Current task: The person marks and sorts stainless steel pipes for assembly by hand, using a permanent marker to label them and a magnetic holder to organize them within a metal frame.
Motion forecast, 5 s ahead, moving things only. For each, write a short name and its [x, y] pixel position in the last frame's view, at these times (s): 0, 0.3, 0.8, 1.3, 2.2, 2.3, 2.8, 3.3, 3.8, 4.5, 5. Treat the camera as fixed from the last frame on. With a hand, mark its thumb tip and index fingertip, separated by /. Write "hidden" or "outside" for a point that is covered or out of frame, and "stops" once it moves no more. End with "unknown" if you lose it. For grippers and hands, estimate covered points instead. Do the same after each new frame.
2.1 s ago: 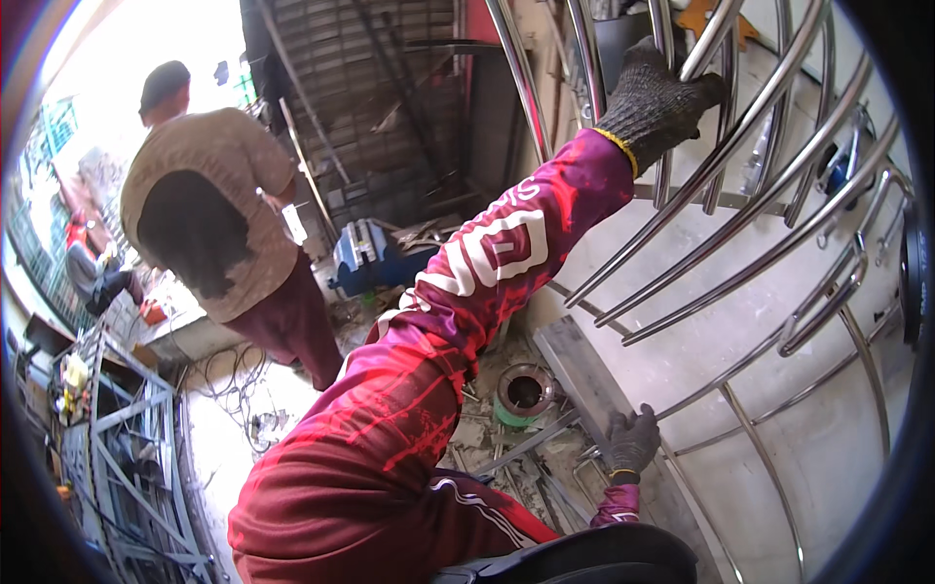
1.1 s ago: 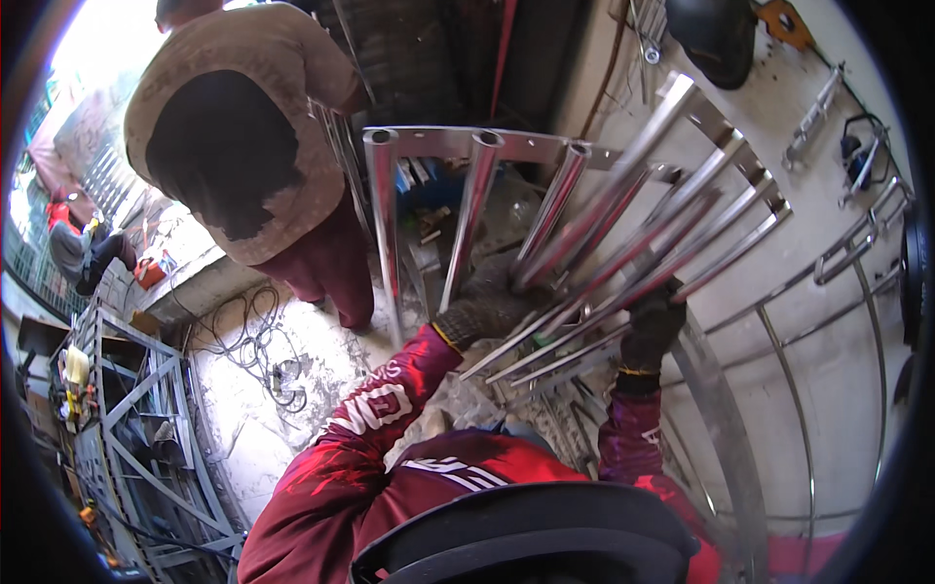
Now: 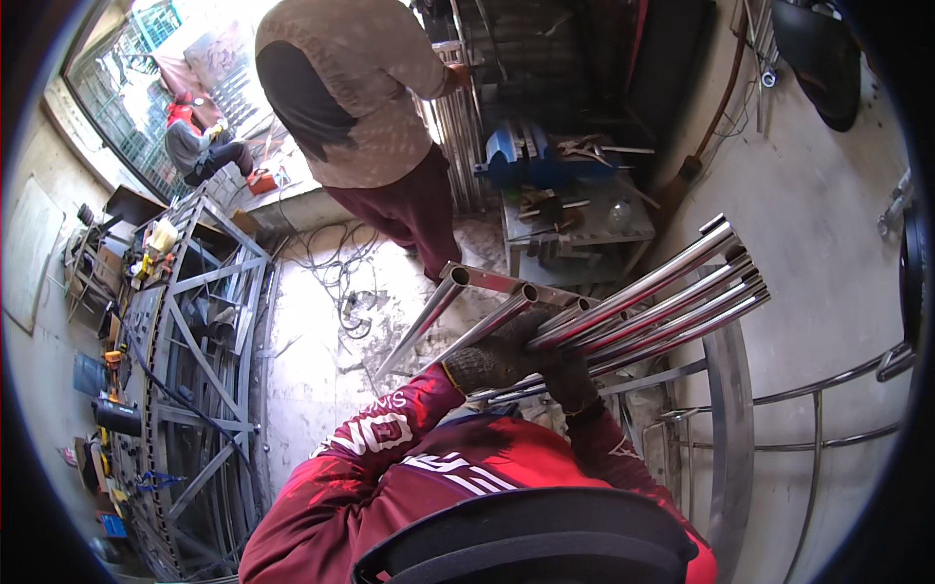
pair of steel tube railing panels: [584, 314] [578, 313] [571, 315] [579, 306] [540, 303] [543, 308] [519, 303] [540, 313] [562, 315] [573, 338] [520, 307]
left hand: [561, 355]/[557, 325] [550, 357]/[548, 332] [535, 355]/[531, 334] [526, 344]/[520, 327] [504, 345]/[497, 317] [514, 354]/[511, 323] [498, 343]/[497, 312] [512, 353]/[504, 326] [524, 350]/[527, 330] [572, 368]/[582, 330] [522, 336]/[520, 316]
right hand: [539, 347]/[537, 337] [537, 348]/[534, 340] [537, 355]/[525, 352] [522, 345]/[523, 347] [511, 350]/[500, 349] [518, 351]/[510, 354] [506, 340]/[494, 340] [509, 339]/[508, 327] [573, 376]/[582, 356] [633, 385]/[636, 372] [605, 326]/[601, 327]

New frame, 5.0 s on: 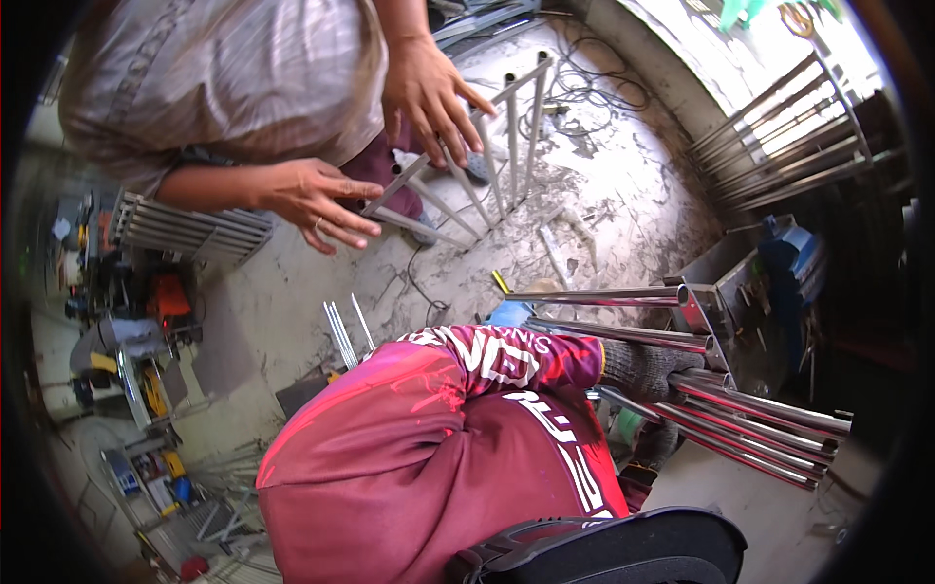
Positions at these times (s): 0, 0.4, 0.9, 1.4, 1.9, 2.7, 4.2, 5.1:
pair of steel tube railing panels: [701, 383] [701, 362] [712, 372] [707, 366] [708, 356] [809, 535] hidden hidden
left hand: [675, 398]/[691, 382] [678, 378]/[681, 366] [675, 383]/[696, 357] [676, 373]/[683, 363] [671, 359]/[675, 344] [813, 493]/[825, 485] unknown
right hand: [671, 412]/[669, 408] [681, 388]/[679, 383] [669, 394]/[681, 383] [673, 396]/[681, 385] [674, 390]/[684, 378] [702, 552]/[699, 558] unknown

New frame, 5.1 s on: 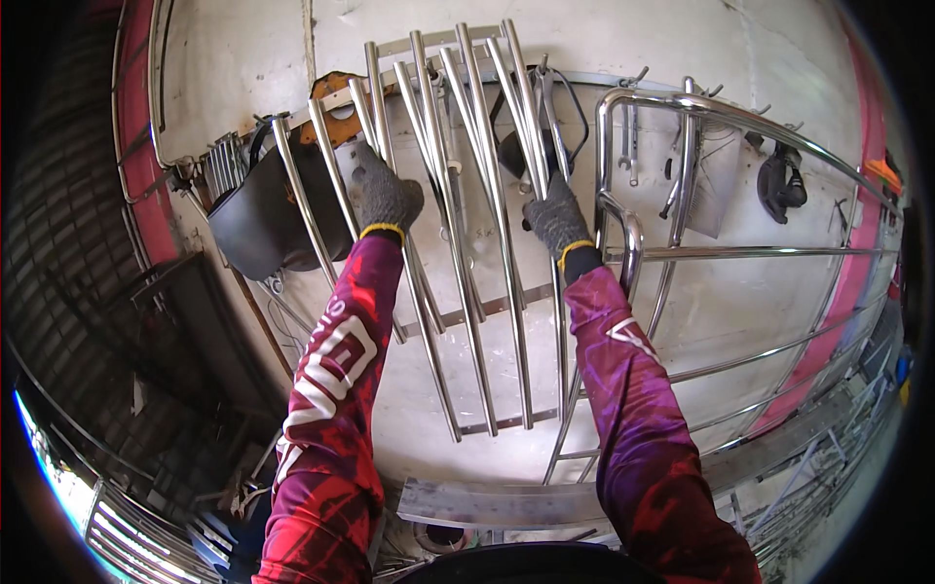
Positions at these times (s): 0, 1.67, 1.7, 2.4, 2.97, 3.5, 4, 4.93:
left hand: [403, 187]/[361, 147] outside outside outside outside outside outside outside
right hand: [527, 203]/[548, 180] [227, 494]/[213, 474] [217, 497]/[202, 476] outside outside outside outside outside

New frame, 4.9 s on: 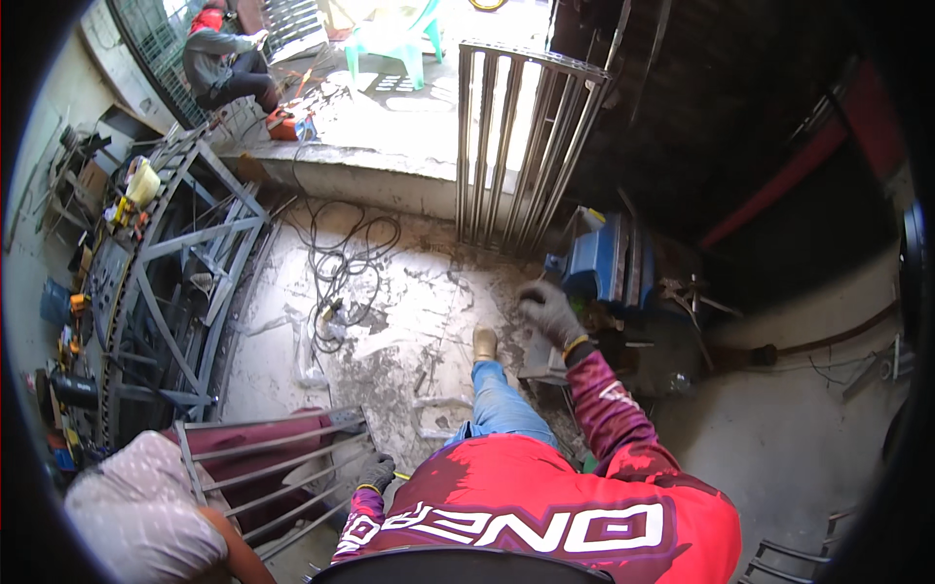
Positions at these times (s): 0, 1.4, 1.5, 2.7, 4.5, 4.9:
stack of long steel tube railing panels: [520, 143] [535, 144] [531, 143] [560, 137] outside outside
left hand: [392, 459]/[393, 459] [504, 121]/[501, 108] [505, 119]/[503, 113] [486, 194]/[485, 188] [289, 44]/[276, 31] outside
right hand: [525, 307]/[522, 295] [535, 134]/[556, 127] [533, 127]/[552, 118] [543, 191]/[549, 184] outside outside

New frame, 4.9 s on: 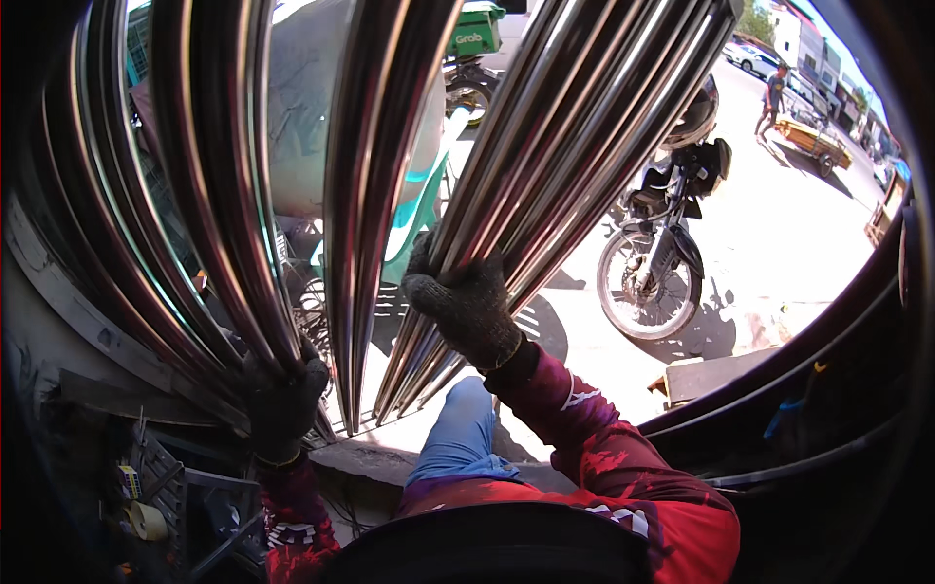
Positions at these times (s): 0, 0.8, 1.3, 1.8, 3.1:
stack of long steel tube railing panels: [373, 190] outside outside outside [510, 8]
left hand: [314, 362]/[301, 339] [550, 41]/[546, 31] [523, 20]/[524, 17] [490, 8]/[484, 6] [504, 5]/[502, 4]
right hand: [407, 281]/[418, 263] [645, 28]/[682, 18] outside outside [530, 4]/outside

